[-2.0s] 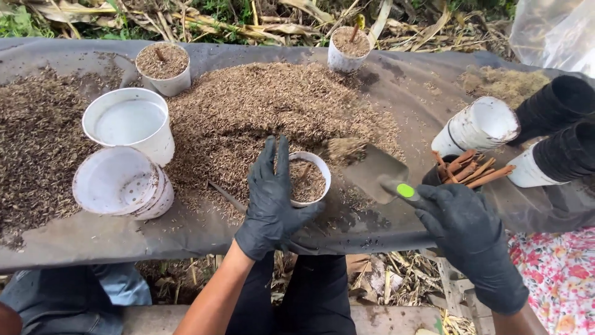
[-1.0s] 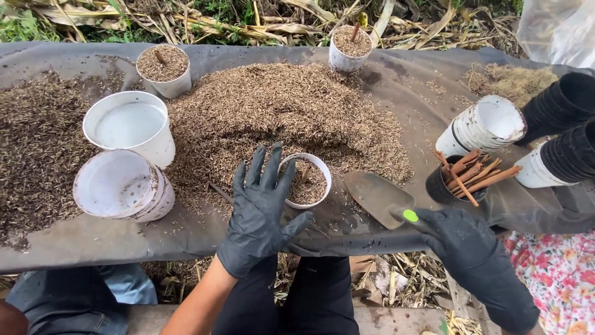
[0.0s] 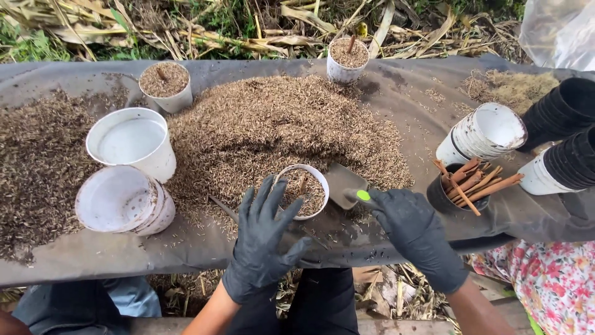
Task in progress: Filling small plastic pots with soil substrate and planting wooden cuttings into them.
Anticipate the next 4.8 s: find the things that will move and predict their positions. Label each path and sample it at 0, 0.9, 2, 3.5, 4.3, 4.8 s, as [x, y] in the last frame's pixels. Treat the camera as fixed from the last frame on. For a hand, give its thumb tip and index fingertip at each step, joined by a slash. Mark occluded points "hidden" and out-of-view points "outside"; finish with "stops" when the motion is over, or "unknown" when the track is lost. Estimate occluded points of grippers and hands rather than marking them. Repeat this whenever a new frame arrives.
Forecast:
garden trowel with grey and green handle: [353, 194] [376, 191] [392, 192] [349, 182] stops
small white pot with substrate and a cutting: [302, 192] [305, 195] [303, 193] [299, 206] stops
left hand: [311, 235]/[302, 194] [322, 218]/[281, 166] [314, 213]/[283, 164] [313, 231]/[288, 180] [311, 231]/[289, 183] [310, 226]/[302, 185]
right hand: [375, 211]/[374, 189] [406, 207]/[406, 190] [420, 215]/[415, 191] [369, 189]/[366, 177] [309, 239]/[310, 204] [304, 240]/[305, 201]

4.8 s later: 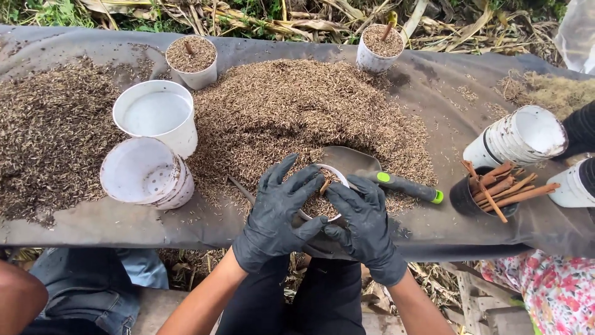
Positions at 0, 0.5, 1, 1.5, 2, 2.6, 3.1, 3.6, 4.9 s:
left hand: [330, 217]/[325, 175] [328, 218]/[327, 179] [318, 221]/[314, 185] [322, 228]/[325, 206] [318, 231]/[312, 196] [320, 228]/[317, 191] [323, 226]/[321, 186] [321, 221]/[318, 190] [317, 227]/[322, 197]
right hand: [323, 230]/[326, 191] [326, 227]/[328, 184] [324, 230]/[330, 198] [321, 231]/[324, 205] [320, 231]/[322, 208] [316, 233]/[325, 203] [316, 230]/[323, 188] [318, 229]/[325, 194] [321, 228]/[321, 200]

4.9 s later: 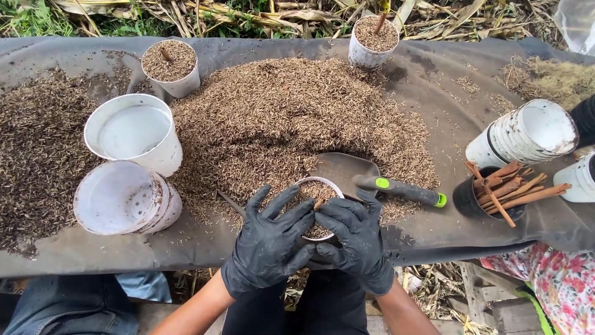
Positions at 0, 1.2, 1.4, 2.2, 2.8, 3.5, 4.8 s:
left hand: [313, 247]/[318, 213] [301, 230]/[303, 205] [296, 224]/[305, 205] [301, 231]/[304, 226] [307, 229]/[307, 233] [315, 242]/[316, 227] [321, 243]/[311, 199]
right hand: [318, 246]/[317, 215] [324, 236]/[324, 204] [322, 233]/[325, 205] [318, 244]/[324, 225] [316, 239]/[317, 231] [312, 240]/[311, 228] [313, 254]/[317, 200]

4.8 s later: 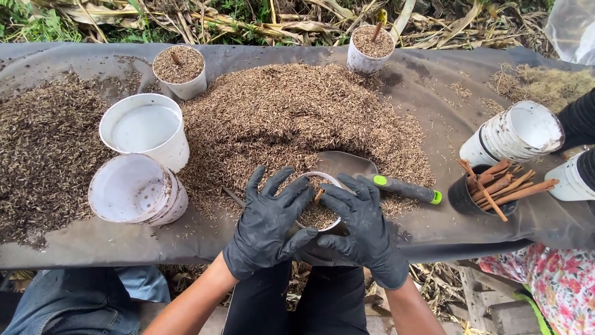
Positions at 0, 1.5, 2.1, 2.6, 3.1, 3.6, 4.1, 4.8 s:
left hand: [322, 234]/[313, 192] [324, 231]/[307, 190] [323, 230]/[302, 211] [317, 226]/[305, 225] [317, 217]/[311, 220] [319, 224]/[308, 229] [322, 227]/[314, 221] [317, 236]/[318, 212]
right hand: [315, 246]/[318, 195] [321, 236]/[322, 191] [322, 239]/[326, 211] [307, 246]/[315, 225] [310, 245]/[323, 225] [310, 253]/[324, 228] [312, 253]/[321, 230] [326, 234]/[326, 206]

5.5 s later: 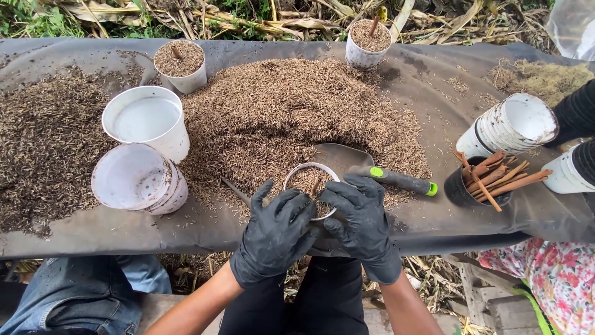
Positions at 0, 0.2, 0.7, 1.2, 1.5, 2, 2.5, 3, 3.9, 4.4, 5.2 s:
small white pot with substrate and a cutting: [311, 191] [313, 191] [313, 190] [314, 191] [320, 192] [342, 197] [323, 194] stops
left hand: [320, 228]/[316, 205] [316, 224]/[311, 200] [313, 213]/[306, 183] [314, 215]/[303, 182] [328, 214]/[308, 189] [347, 220]/[329, 195] [334, 219]/[313, 191] [331, 215]/[323, 177] [326, 221]/[312, 182] [311, 202]/[307, 191] [325, 209]/[315, 176]
right hand: [320, 223]/[320, 194] [320, 221]/[319, 192] [321, 218]/[319, 182] [322, 221]/[328, 184] [332, 210]/[342, 174] [357, 210]/[365, 183] [339, 203]/[338, 177] [342, 202]/[338, 175] [356, 211]/[348, 175] [352, 207]/[347, 175] [350, 210]/[342, 178]

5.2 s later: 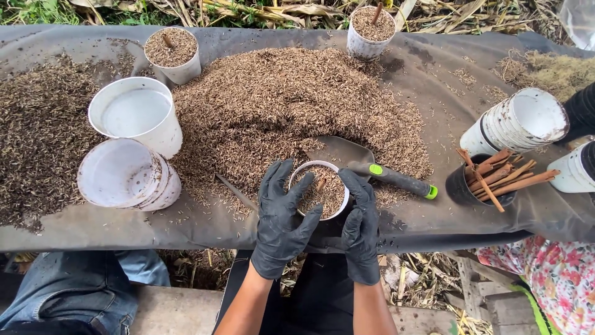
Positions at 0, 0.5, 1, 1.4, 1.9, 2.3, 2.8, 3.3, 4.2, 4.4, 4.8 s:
left hand: [321, 205]/[312, 171] [322, 207]/[304, 180] [323, 205]/[304, 187] [323, 208]/[304, 204] [321, 207]/[304, 184] [320, 207]/[302, 180] [307, 206]/[292, 180] [309, 211]/[297, 182] [309, 210]/[309, 198] [308, 210]/[309, 199] [316, 214]/[310, 199]
right hand: [346, 206]/[340, 172] [351, 205]/[339, 174] [353, 206]/[341, 170] [358, 205]/[347, 171] [353, 204]/[346, 172] [344, 202]/[336, 175] [329, 205]/[341, 174] [330, 210]/[340, 178] [329, 210]/[332, 198] stops

